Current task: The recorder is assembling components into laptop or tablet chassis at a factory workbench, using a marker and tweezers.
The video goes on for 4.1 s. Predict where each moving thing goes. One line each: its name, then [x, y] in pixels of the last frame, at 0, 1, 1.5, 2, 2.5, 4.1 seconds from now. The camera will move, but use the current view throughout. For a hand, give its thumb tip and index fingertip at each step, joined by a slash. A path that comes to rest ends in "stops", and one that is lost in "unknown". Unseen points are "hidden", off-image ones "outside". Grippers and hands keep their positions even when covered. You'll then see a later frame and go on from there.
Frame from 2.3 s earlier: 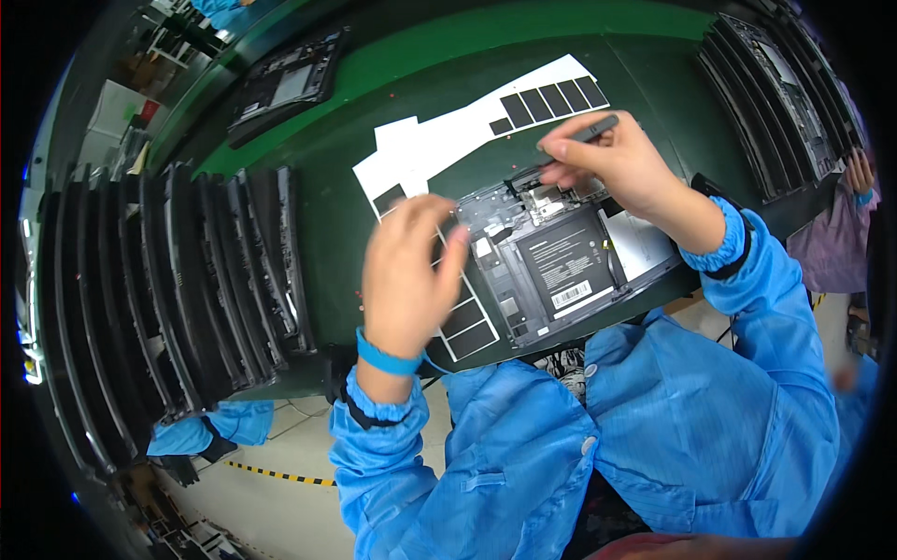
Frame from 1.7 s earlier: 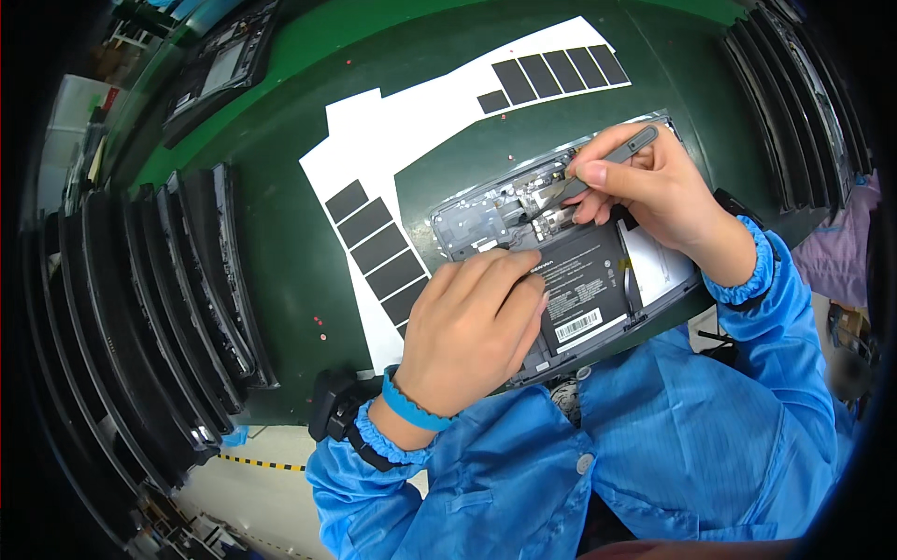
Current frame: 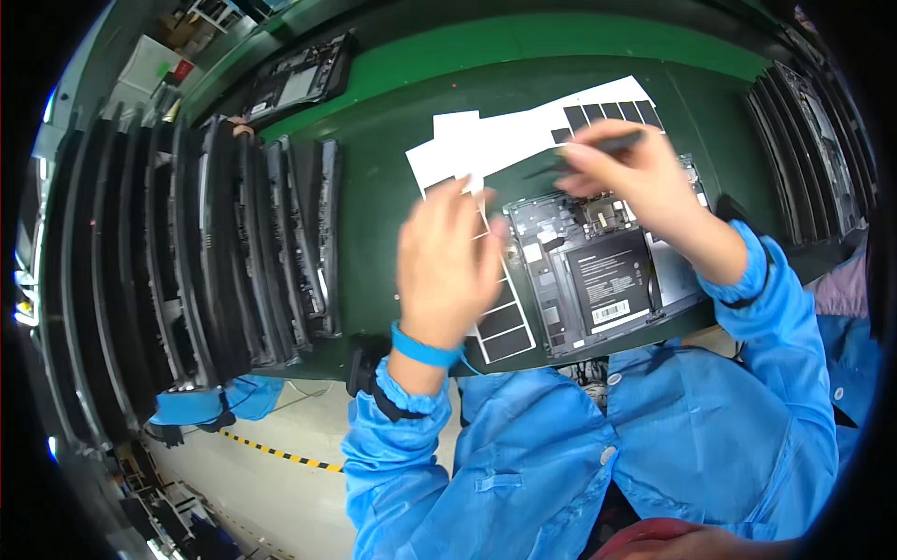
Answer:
black tweezers: [589, 153] [488, 150] [704, 162] [702, 179] [697, 177] [570, 20]
open laptop chassis with battery: [610, 262] [610, 262] [610, 262] [610, 262] [610, 262] [498, 39]
left hand: [505, 235]/[492, 200] [472, 224]/[439, 181] [645, 259]/[643, 203] [669, 285]/[680, 255] [665, 282]/[678, 244] [517, 291]/[495, 249]
right hand: [561, 151]/[553, 153] [472, 152]/[470, 151] [695, 154]/[680, 152] [693, 176]/[682, 180] [691, 172]/[681, 173] [559, 18]/[562, 13]

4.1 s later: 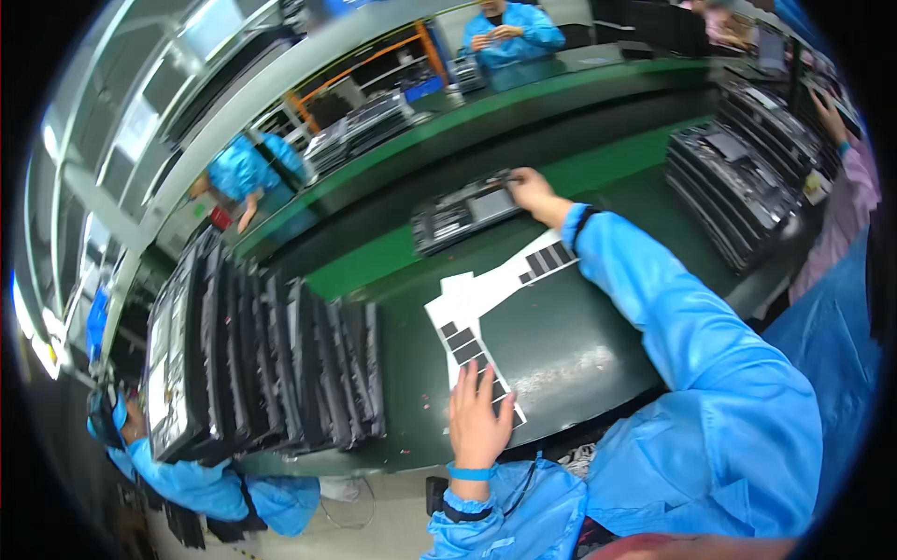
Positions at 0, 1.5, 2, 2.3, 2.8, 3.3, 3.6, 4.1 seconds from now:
black tweezers: [516, 179] hidden [647, 277] [660, 306] [545, 241] [543, 249] [543, 246] [593, 278]
open laptop chassis with battery: [468, 213] [437, 237] stops
open laptop chassis with battery: [736, 168] [683, 171] [565, 361] [573, 353] [574, 365] stops
small black adhesive strip: hidden hidden hidden hidden hidden [512, 278] [513, 276] [561, 310]
left hand: [511, 394]/[489, 369] [647, 180]/[648, 177] [496, 333]/[501, 330] [512, 316]/[497, 303] [536, 304]/[515, 281] [537, 308]/[514, 281] [542, 310]/[517, 282] [536, 316]/[530, 326]
right hand: [507, 181]/[510, 175] [767, 207]/[759, 189] [638, 284]/[626, 266] [654, 303]/[647, 286] [531, 245]/[534, 254] [531, 254]/[533, 255] [531, 248]/[529, 248] [584, 278]/[582, 278]

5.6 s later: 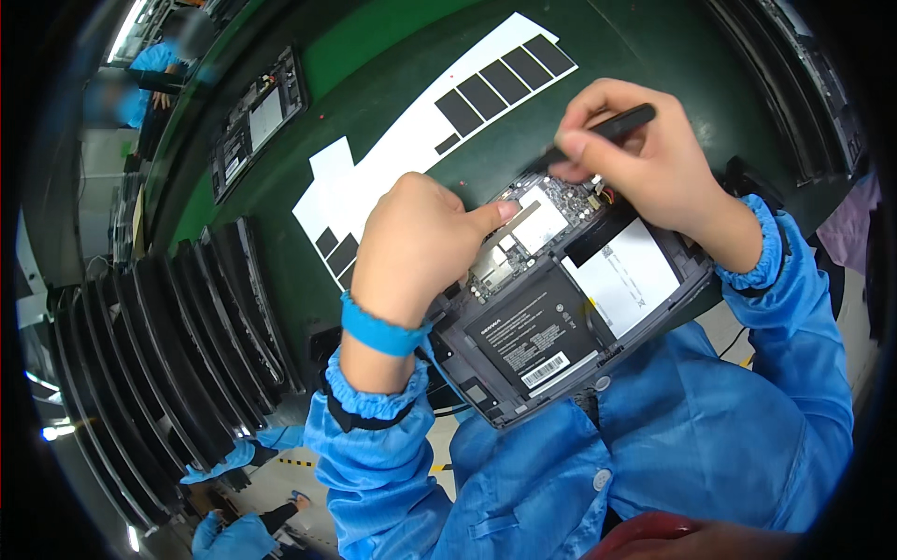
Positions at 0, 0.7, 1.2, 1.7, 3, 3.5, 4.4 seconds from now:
black tweezers: [591, 139] [356, 179] [351, 182] [336, 182] [531, 218] [377, 186] [343, 196]
small black adhesive strip: hidden [342, 222] [342, 222] [311, 232] [481, 262] hidden hidden
left hand: [504, 213]/[461, 255] [382, 247]/[335, 227] [388, 248]/[333, 228] [381, 250]/[330, 229] [542, 330]/[478, 277] [346, 275]/[323, 251] [388, 263]/[334, 234]
right hand: [557, 160]/[567, 146] [337, 187]/[352, 182] [334, 193]/[347, 182] [309, 201]/[316, 192] [515, 222]/[509, 216] [349, 205]/[367, 193] [329, 210]/[339, 203]

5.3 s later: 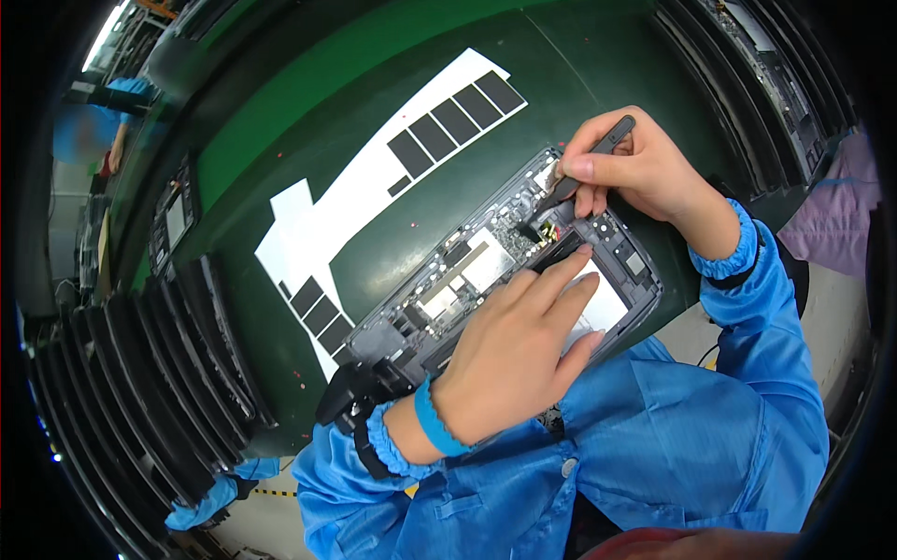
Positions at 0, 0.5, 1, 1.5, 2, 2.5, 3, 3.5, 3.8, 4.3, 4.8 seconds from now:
black tweezers: [586, 165] [579, 161] [610, 109] [680, 138] [373, 9] [793, 145] [779, 148] [679, 159] [652, 215] [452, 118] [458, 124]
open laptop chassis with battery: [507, 291] [507, 291] [507, 291] [474, 211] [307, 63] [274, 83] stops
open laptop chassis with battery: [768, 77] [768, 77] [768, 77] [768, 77] [768, 77] [756, 64] [757, 72] [513, 286] [502, 259] [522, 285] [522, 285]
left hand: [586, 338]/[590, 284] [585, 345]/[589, 294] [544, 358]/[532, 287] [353, 464]/[279, 380] [392, 341]/[347, 311] [434, 375]/[388, 332] [755, 95]/[749, 102] [418, 353]/[428, 290] [400, 254]/[367, 227] [409, 220]/[382, 182] unknown
right hand: [574, 160]/[563, 165] [562, 160]/[556, 164] [622, 99]/[586, 88] [660, 149]/[651, 91] [362, 20]/[373, 2] [766, 139]/[792, 127] [746, 172]/[767, 141] [650, 191]/[643, 139] [633, 226]/[635, 199] [422, 131]/[434, 137] [441, 139]/[440, 133]

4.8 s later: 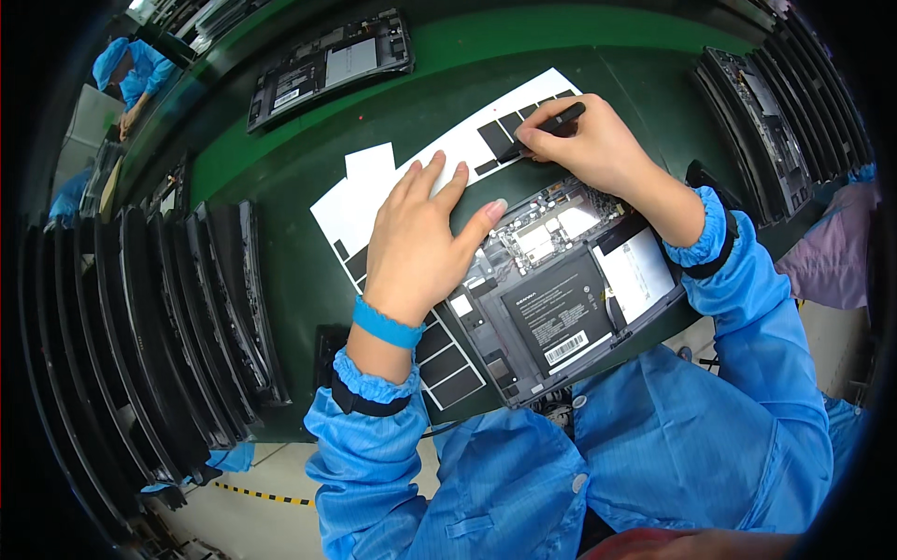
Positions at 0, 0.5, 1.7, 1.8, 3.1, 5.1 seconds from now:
black tweezers: [544, 129] [545, 118] [626, 165] [627, 166] [626, 168] [455, 154]
small black adhesive strip: [486, 167] [486, 167] [567, 204] [568, 206] hidden hidden
small black adhesive strip: [341, 249] [341, 249] [341, 249] [341, 249] [341, 249] [398, 230]
right hand: [530, 137]/[523, 134] [529, 113]/[524, 116] [617, 163]/[601, 160] [616, 164]/[601, 162] [608, 171]/[599, 170] [426, 162]/[424, 160]

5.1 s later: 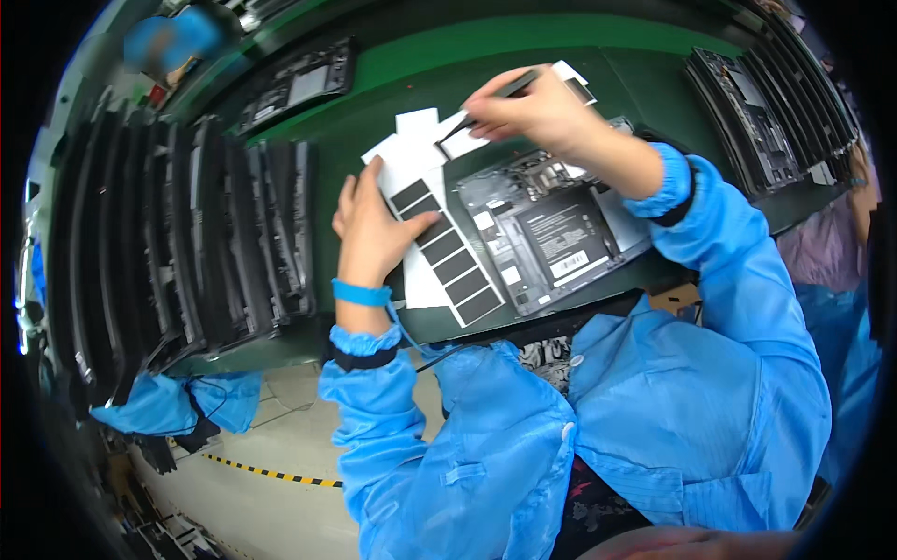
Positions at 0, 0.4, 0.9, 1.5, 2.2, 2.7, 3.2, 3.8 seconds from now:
black tweezers: [491, 104] [588, 144] [573, 152] [572, 150] [447, 145] stops
small black adhesive strip: [443, 151] [531, 181] [524, 188] hidden hidden hidden hidden hidden
left hand: [426, 217]/[377, 161] [559, 268]/[555, 216] [563, 278]/[558, 224] [578, 262]/[552, 199] [446, 234]/[409, 192] [447, 225]/[411, 186] [451, 218]/[409, 184] [445, 218]/[406, 181]
right hand: [469, 104]/[466, 108] [574, 142]/[563, 146] [561, 150]/[552, 154] [561, 146]/[550, 148] [430, 152]/[438, 153] [433, 152]/[440, 150] [432, 156]/[433, 153] [432, 159]/[434, 153]

